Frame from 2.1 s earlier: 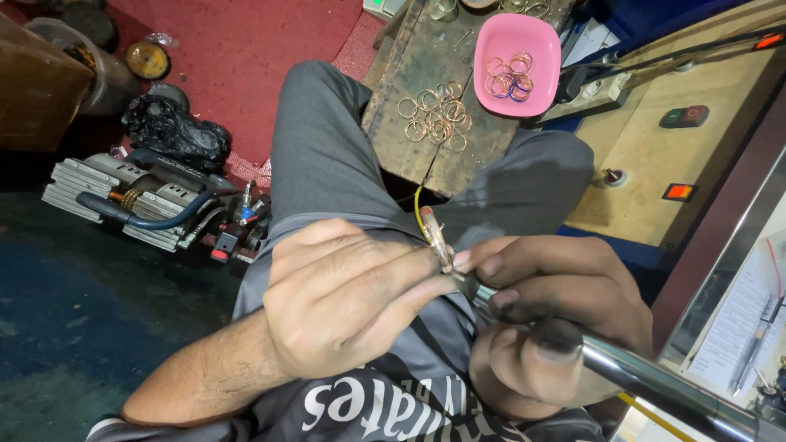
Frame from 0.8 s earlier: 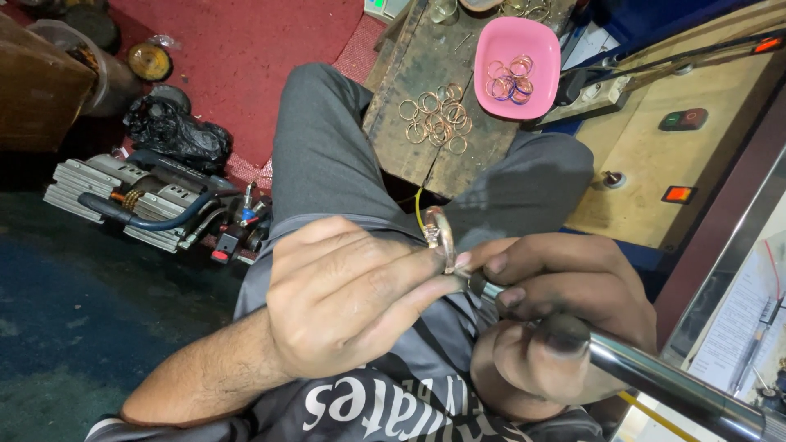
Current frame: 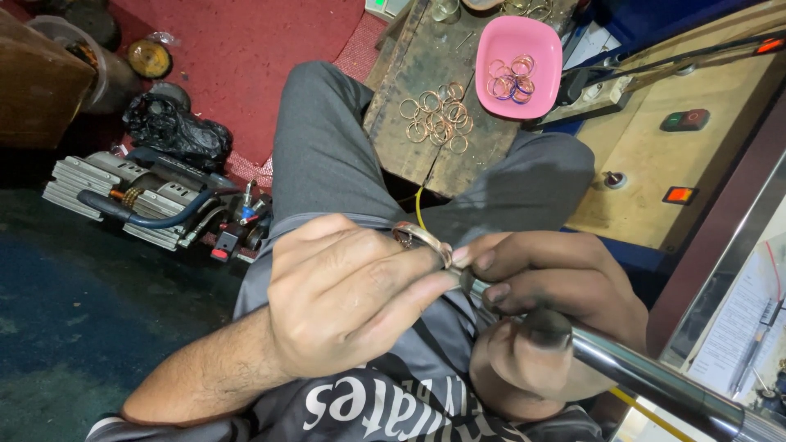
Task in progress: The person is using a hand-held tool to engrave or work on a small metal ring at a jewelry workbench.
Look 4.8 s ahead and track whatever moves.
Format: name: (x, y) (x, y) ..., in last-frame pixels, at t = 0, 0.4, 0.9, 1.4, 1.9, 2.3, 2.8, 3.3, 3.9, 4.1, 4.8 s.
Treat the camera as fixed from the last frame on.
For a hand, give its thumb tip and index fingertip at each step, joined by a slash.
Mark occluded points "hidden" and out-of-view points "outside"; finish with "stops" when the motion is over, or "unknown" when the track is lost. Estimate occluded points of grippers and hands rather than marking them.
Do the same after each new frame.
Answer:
rose-gold metal ring: (424, 243) (421, 242) (427, 243) (435, 242) (440, 242) (446, 262) stops
steel rotary tool handpiece: (596, 350) (593, 346) (598, 348) (606, 347) (607, 345) (676, 376) (648, 383) (643, 399) (641, 398) (638, 391) (639, 391)
left hand: (459, 271)/(437, 261) (456, 268)/(437, 259) (461, 276)/(442, 259) (461, 281)/(445, 258) (457, 285)/(444, 263) (454, 312)/(444, 287) (456, 297)/(449, 262) (464, 305)/(452, 271) (460, 300)/(454, 274) (459, 297)/(453, 272) (460, 295)/(456, 281)
right hand: (522, 296)/(499, 294) (530, 298)/(500, 293) (537, 307)/(505, 295) (520, 313)/(518, 297) (524, 300)/(516, 298) (660, 424)/(623, 311) (553, 367)/(543, 329) (551, 365)/(529, 332) (576, 368)/(528, 331) (546, 354)/(524, 324) (548, 350)/(525, 324)

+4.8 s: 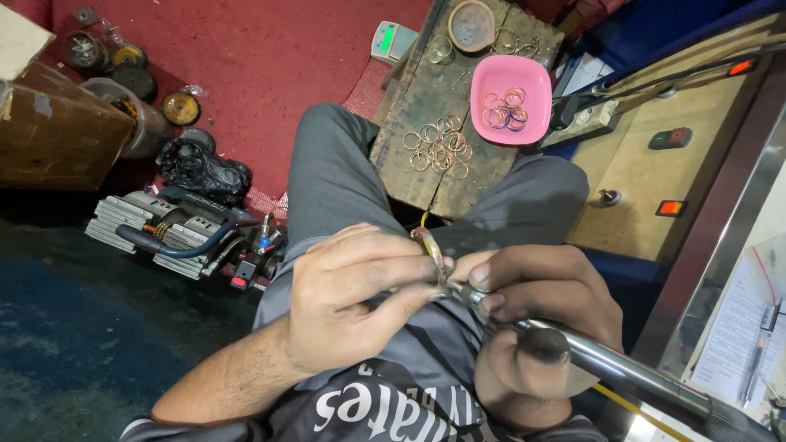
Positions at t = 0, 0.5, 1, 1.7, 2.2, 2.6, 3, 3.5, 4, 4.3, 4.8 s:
rose-gold metal ring: (432, 255) (441, 264) (446, 255) (443, 256) (437, 256) (428, 259) (426, 259) (423, 258) (421, 256) stops
steel rotary tool handpiece: (585, 352) (602, 346) (590, 356) (584, 352) (562, 337) (572, 341) (573, 341) (570, 340) (565, 335) (562, 333) (560, 330)
left hand: (442, 285)/(437, 274) (446, 306)/(440, 266) (445, 291)/(439, 266) (446, 293)/(436, 271) (447, 293)/(442, 270) (448, 294)/(441, 271) (450, 291)/(440, 270) (446, 287)/(434, 271) (444, 286)/(429, 269) (441, 282)/(429, 267) (438, 279)/(426, 264)
right hand: (508, 321)/(496, 307) (527, 326)/(520, 308) (524, 331)/(505, 313) (513, 319)/(500, 310) (513, 316)/(494, 307) (523, 313)/(503, 306) (523, 311)/(501, 305) (517, 309)/(499, 299) (506, 303)/(488, 296) (506, 299)/(485, 295) (485, 301)/(483, 292)

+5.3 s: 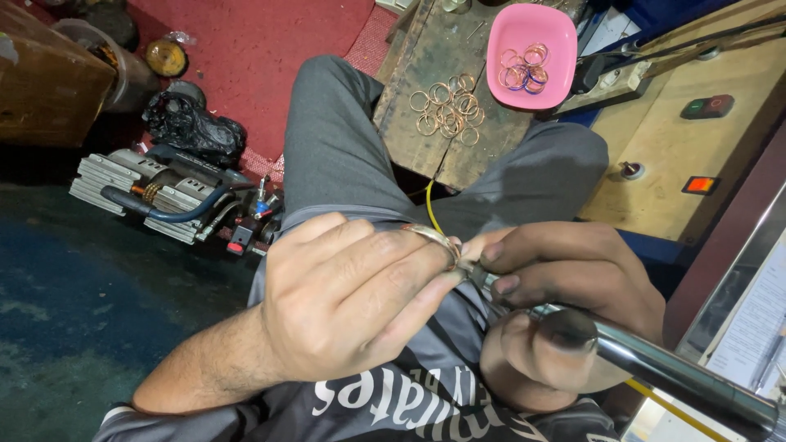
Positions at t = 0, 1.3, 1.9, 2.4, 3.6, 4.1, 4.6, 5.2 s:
steel rotary tool handpiece: (610, 344) (616, 348) (616, 347) (614, 346) (609, 335) (603, 334) stops
right hand: (517, 295)/(511, 288) (532, 299)/(517, 291) (547, 303)/(520, 289) (552, 309)/(517, 293) (507, 293)/(514, 282) (510, 288)/(508, 281) (503, 289)/(511, 280) (512, 289)/(513, 277)

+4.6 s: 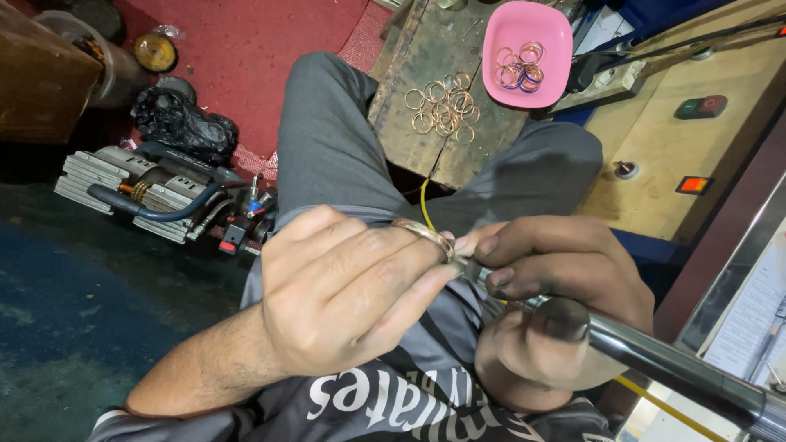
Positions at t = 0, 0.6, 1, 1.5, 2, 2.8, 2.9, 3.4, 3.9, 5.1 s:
rose-gold metal ring: (425, 237) (425, 236) (427, 233) (429, 235) (431, 234) (431, 243) (432, 241) (435, 242) (443, 243) (449, 241)
steel rotary tool handpiece: (603, 335) (604, 337) (607, 337) (618, 350) (600, 322) (628, 350) (628, 357) (628, 358) (639, 362) (633, 359)
left hand: (455, 265)/(440, 249) (455, 265)/(439, 253) (454, 266)/(442, 253) (453, 265)/(447, 253) (456, 255)/(450, 243) (459, 273)/(448, 260) (458, 273)/(447, 260) (461, 275)/(450, 261) (467, 281)/(452, 267) (463, 283)/(453, 264)
right hand: (503, 293)/(510, 283) (512, 292)/(513, 280) (509, 292)/(517, 284) (558, 314)/(510, 291) (520, 302)/(544, 316) (550, 310)/(511, 292) (573, 337)/(509, 296) (549, 315)/(512, 298) (573, 338)/(522, 300) (528, 319)/(526, 299)

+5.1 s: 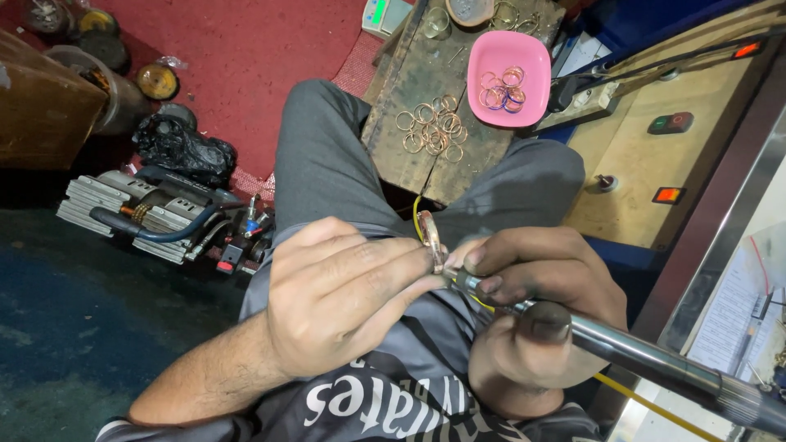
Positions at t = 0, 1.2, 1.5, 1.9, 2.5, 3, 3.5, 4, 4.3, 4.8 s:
rose-gold metal ring: (430, 241) (412, 243) (411, 241) (423, 219) (587, 244) (531, 267) (519, 263) (514, 261) (510, 261) (516, 270)
steel rotary tool handpiece: (589, 335) (573, 327) (574, 322) (662, 330) outside outside (753, 439) (742, 431) stops
left hand: (444, 278)/(434, 260) (440, 270)/(428, 254) (439, 267)/(426, 253) (428, 257)/(414, 244) (578, 293)/(578, 262) (549, 320)/(527, 278) (535, 308)/(515, 273) (529, 306)/(515, 275) (524, 305)/(509, 277) (525, 322)/(518, 283)
right hand: (499, 304)/(499, 289) (528, 299)/(483, 286) (515, 299)/(483, 279) (629, 300)/(596, 269) outside/(758, 370) (766, 419)/(636, 353) (717, 405)/(611, 343) (716, 406)/(611, 340) (715, 404)/(608, 337) (710, 406)/(613, 349)

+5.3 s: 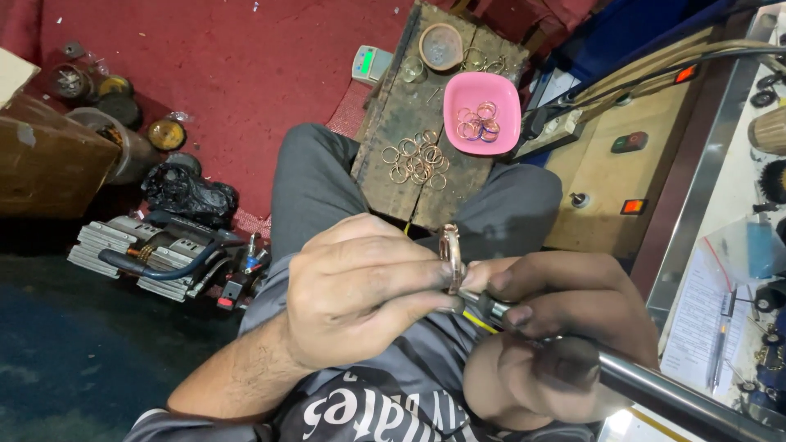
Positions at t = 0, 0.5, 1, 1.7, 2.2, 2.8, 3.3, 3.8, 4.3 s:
rose-gold metal ring: (451, 258) (445, 257) (434, 257) (427, 256) (423, 252) stops
steel rotary tool handpiece: (608, 370) (607, 363) (601, 358) (592, 348) (585, 342) stops
left hand: (458, 302)/(448, 277) (458, 302)/(448, 273) (461, 299)/(444, 275) (456, 290)/(438, 273) (449, 280)/(437, 265) (447, 276)/(435, 261) (447, 276)/(436, 261) (445, 281)/(434, 262) (450, 283)/(438, 264)
right hand: (503, 344)/(526, 317) (504, 335)/(528, 312) (501, 332)/(521, 308) (494, 332)/(517, 303) (491, 326)/(510, 300) (487, 318)/(509, 296) (495, 303)/(511, 292) (485, 321)/(511, 293) (483, 319)/(509, 295)

